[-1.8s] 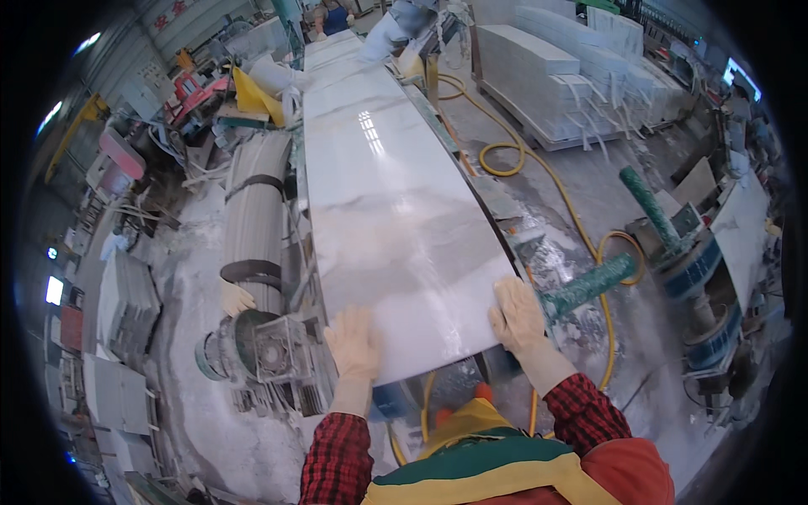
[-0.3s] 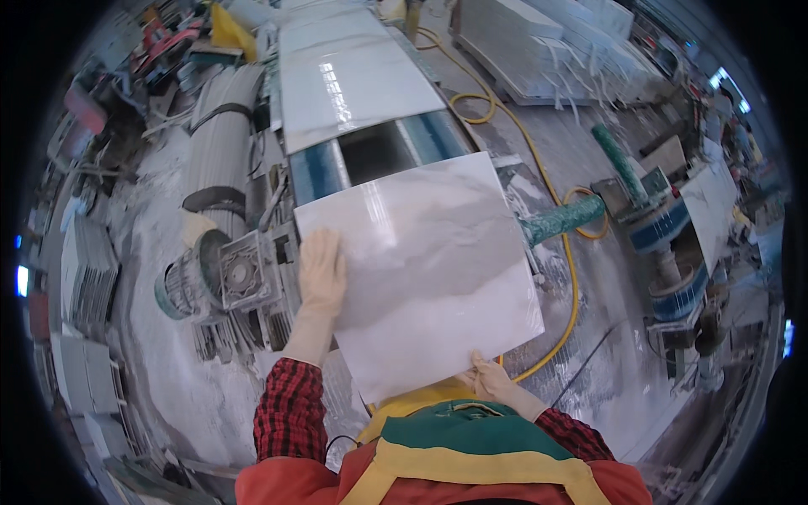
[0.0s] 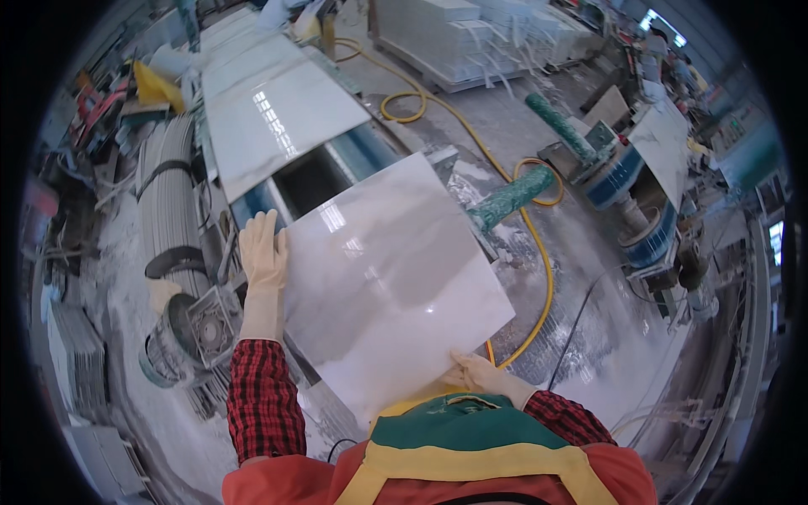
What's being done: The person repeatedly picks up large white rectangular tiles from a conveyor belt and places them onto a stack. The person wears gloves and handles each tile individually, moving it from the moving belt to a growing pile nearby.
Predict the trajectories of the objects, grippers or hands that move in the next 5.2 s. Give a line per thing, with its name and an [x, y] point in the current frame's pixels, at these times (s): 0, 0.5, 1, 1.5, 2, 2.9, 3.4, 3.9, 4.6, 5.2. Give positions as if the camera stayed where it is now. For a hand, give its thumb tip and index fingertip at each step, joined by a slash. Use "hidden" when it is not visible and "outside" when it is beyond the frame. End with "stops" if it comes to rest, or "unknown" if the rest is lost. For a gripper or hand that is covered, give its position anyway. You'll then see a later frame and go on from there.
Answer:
white marble tile with broad grey band: [391, 284] [423, 267] [593, 200] [633, 227] [646, 194] [655, 176] [658, 175] [656, 175] [657, 173] [656, 166]
left hand: [282, 233]/[275, 213] [306, 214]/[290, 218] [452, 155]/[448, 175] [564, 178]/[547, 187] [593, 163]/[580, 172] [601, 163]/[595, 153] [603, 161]/[596, 154] [604, 162]/[595, 155] [601, 155]/[596, 147] [518, 189]/[509, 182]
right hand: [451, 350]/[439, 354] [453, 346]/[444, 348] [616, 262]/[609, 256] [644, 269]/[647, 265] [650, 263]/[648, 258] [648, 269]/[641, 280] [652, 258]/[643, 272] [647, 268]/[640, 277] [650, 268]/[653, 275] [601, 181]/[598, 171]

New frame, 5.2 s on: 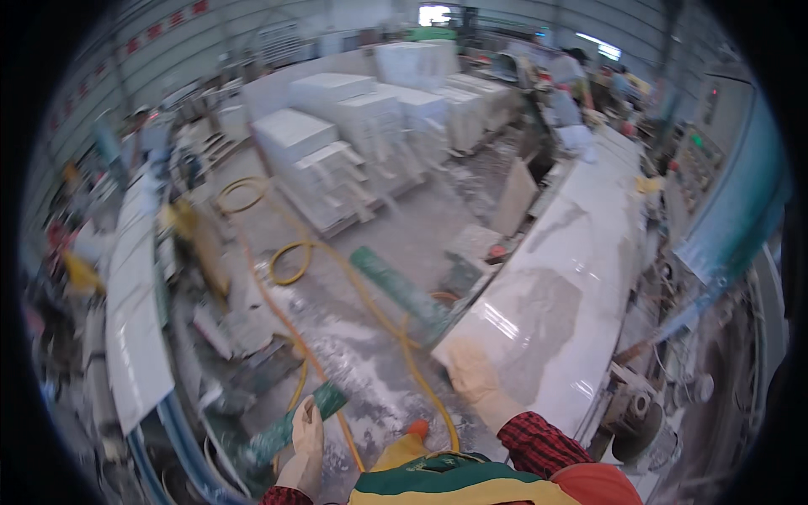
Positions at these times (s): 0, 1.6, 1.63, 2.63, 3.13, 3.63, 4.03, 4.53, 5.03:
white marble tile with faint veins: [139, 360] [139, 360] [139, 360] [145, 369] [147, 372] [144, 374] [148, 375] stops
left hand: [315, 407]/[311, 396] outside outside [168, 472]/[152, 456] [165, 454]/[151, 438] [164, 454]/[150, 439] [167, 458]/[152, 442] stops
right hand: [451, 364]/[452, 345] [235, 455]/[220, 439] [227, 452]/[212, 436] [194, 421]/[185, 400] [194, 427]/[186, 407] [190, 424]/[181, 406] [194, 417]/[187, 398] [194, 419]/[187, 400] [194, 421]/[187, 404]

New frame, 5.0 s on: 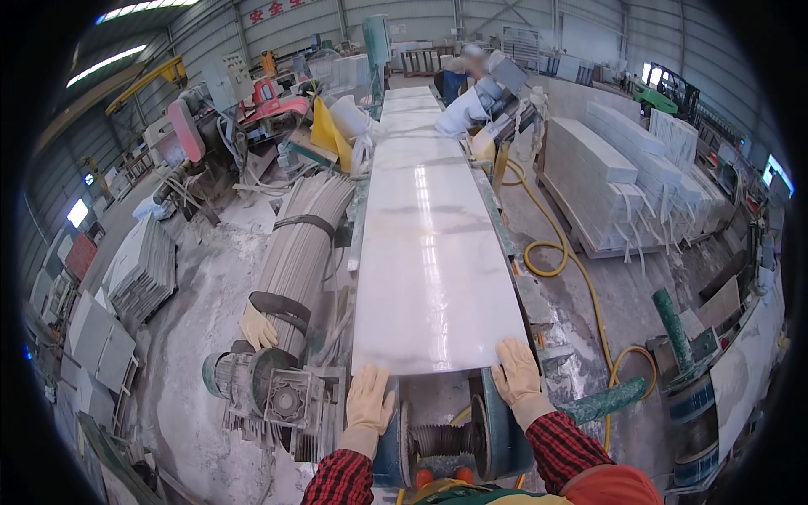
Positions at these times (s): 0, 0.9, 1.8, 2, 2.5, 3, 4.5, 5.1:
white marble tile with faint veins: [434, 293] [434, 300] [430, 310] [432, 312] [431, 315] [433, 320] [426, 329] [439, 336]
left hand: [391, 395]/[385, 371] [392, 401]/[384, 377] [391, 405]/[385, 383] [392, 406]/[385, 384] [392, 410]/[385, 388] [392, 414]/[385, 392] [393, 404]/[390, 382] [389, 409]/[386, 387]
right hand: [496, 366]/[501, 346] [497, 373]/[502, 352] [499, 378]/[505, 356] [499, 380]/[505, 358] [499, 382]/[506, 361] [500, 387]/[506, 365] [510, 381]/[513, 362] [507, 387]/[510, 367]

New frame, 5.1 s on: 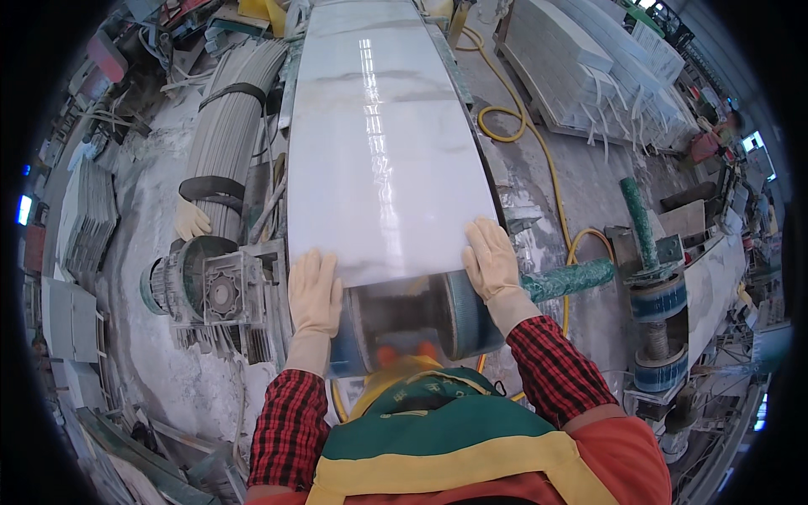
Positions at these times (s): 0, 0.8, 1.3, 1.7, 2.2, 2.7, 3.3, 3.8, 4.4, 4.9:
white marble tile with faint veins: [385, 183] [387, 190] [390, 192] [392, 193] [389, 198] [389, 201] [391, 199] [390, 206] stops
right hand: [468, 250]/[471, 227] [472, 256]/[472, 232] [473, 260]/[473, 237] [473, 263]/[474, 241] [474, 270]/[475, 248] [471, 268]/[472, 247] [471, 278]/[474, 257] [474, 287]/[476, 268] [474, 296]/[477, 280] [458, 265]/[464, 241]

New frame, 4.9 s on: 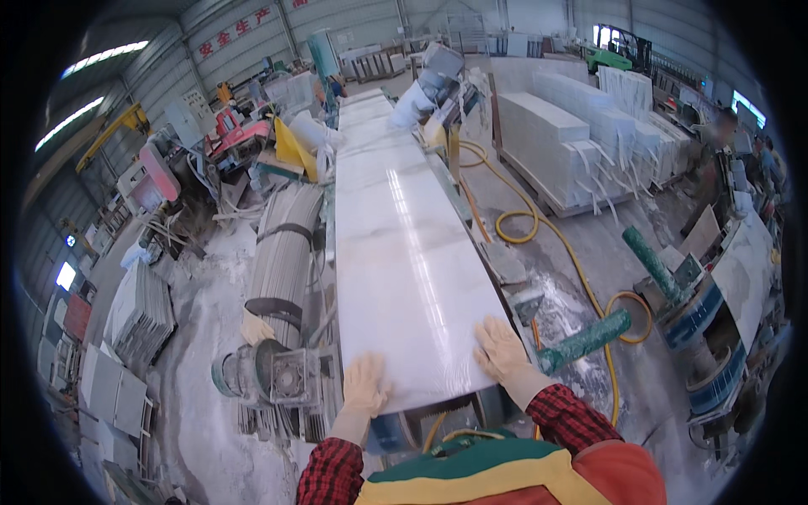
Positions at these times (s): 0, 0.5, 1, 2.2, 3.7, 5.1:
white marble tile with faint veins: [417, 316] [415, 309] [418, 324] [419, 335] [421, 337] [430, 354]
left hand: [391, 386]/[382, 360] [386, 362]/[377, 338] [383, 363]/[375, 341] [378, 368]/[369, 346] [382, 373]/[373, 353] [395, 413]/[388, 392]
right hand: [479, 351]/[481, 330] [474, 337]/[474, 319] [478, 337]/[479, 318] [484, 344]/[483, 323] [488, 351]/[489, 331] [459, 421]/[449, 421]

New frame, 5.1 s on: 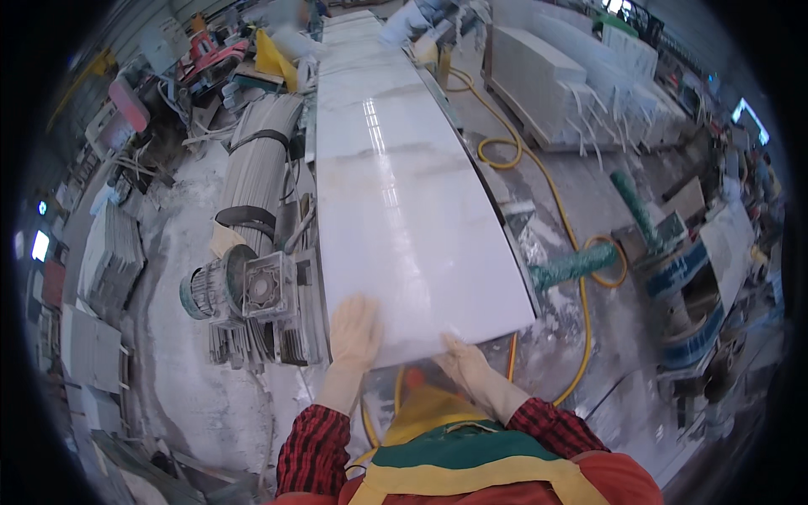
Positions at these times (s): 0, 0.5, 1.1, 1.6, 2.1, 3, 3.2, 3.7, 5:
white marble tile with faint veins: [417, 259] [430, 300] [439, 303] [517, 281] [647, 320] [677, 305] [678, 303] [689, 294] [688, 294]
left hand: [377, 324]/[371, 299] [381, 358]/[379, 330] [389, 231]/[369, 225] [415, 213]/[394, 208] [589, 258]/[580, 267] [661, 254]/[647, 258] [654, 251]/[642, 258] [655, 253]/[646, 265] [655, 272]/[646, 287]
right hand: [446, 334]/[433, 335] [453, 388]/[447, 384] [456, 390]/[450, 386] [525, 387]/[523, 375] [675, 376]/[676, 369] [696, 352]/[687, 353] [686, 365]/[677, 366] [677, 369]/[673, 370] [679, 351]/[666, 349]

